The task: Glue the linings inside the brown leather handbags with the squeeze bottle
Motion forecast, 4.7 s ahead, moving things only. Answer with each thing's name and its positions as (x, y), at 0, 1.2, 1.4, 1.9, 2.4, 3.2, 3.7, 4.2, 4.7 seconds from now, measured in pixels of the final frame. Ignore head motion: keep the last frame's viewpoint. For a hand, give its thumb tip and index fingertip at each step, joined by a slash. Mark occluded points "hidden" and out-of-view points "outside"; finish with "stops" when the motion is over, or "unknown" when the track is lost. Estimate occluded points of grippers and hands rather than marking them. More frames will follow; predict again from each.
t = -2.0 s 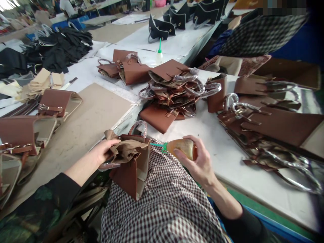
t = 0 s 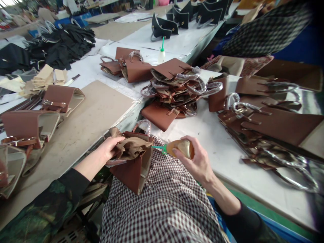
squeeze bottle of amber glue with green nozzle: (179, 149) (170, 171) (170, 174) (173, 172) (180, 169) (165, 170) (167, 173) (168, 177) (162, 190)
brown leather handbag with olive lining: (132, 161) (132, 161) (132, 161) (131, 160) (121, 157) (108, 174) (101, 188) (98, 199) (101, 203)
left hand: (126, 139)/(127, 139) (127, 138)/(127, 138) (127, 139)/(126, 138) (125, 139)/(124, 138) (107, 148)/(105, 142) (89, 169)/(89, 167) (92, 207)/(83, 184) (81, 233)/(77, 206) (82, 220)/(79, 208)
right hand: (174, 149)/(181, 141) (166, 172)/(169, 162) (167, 174)/(170, 165) (169, 174)/(172, 164) (177, 168)/(181, 160) (161, 171)/(164, 160) (163, 172)/(166, 164) (165, 173)/(167, 170) (159, 183)/(161, 181)

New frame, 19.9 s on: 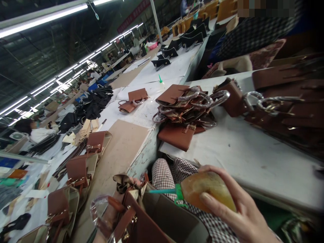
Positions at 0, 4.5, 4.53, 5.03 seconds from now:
squeeze bottle of amber glue with green nozzle: (205, 192) (228, 183) (228, 182) (205, 173)
brown leather handbag with olive lining: hidden (156, 201) (155, 197) (165, 201)
right hand: (201, 189)/(199, 172) (221, 179)/(222, 173) (222, 179)/(223, 172) (201, 172)/(204, 166)

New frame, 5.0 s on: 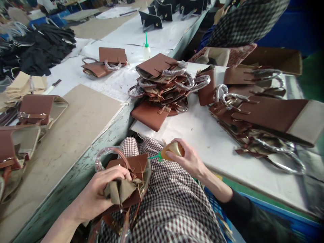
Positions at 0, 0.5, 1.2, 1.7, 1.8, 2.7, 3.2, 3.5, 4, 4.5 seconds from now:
squeeze bottle of amber glue with green nozzle: (171, 151) (168, 154) (170, 158) (170, 167) (171, 169) (173, 177) (173, 170) (172, 169) (174, 179) (173, 169)
brown leather handbag with olive lining: (127, 182) (124, 181) (124, 187) (124, 190) (124, 190) (125, 191) (126, 189) (127, 189) stops
left hand: (127, 190)/(126, 190) (125, 191)/(123, 190) (122, 201)/(118, 202) (124, 207)/(121, 209) (123, 207)/(121, 210) (124, 206)/(122, 209) (124, 204)/(123, 206) (124, 203)/(123, 205) (125, 202)/(124, 203) (125, 200)/(124, 201)
right hand: (167, 151)/(171, 145) (164, 153)/(167, 148) (167, 157)/(170, 153) (166, 164)/(170, 164) (166, 166)/(170, 166) (167, 174)/(169, 171) (169, 169)/(172, 165) (169, 168)/(172, 163) (171, 173)/(171, 173) (171, 167)/(174, 164)

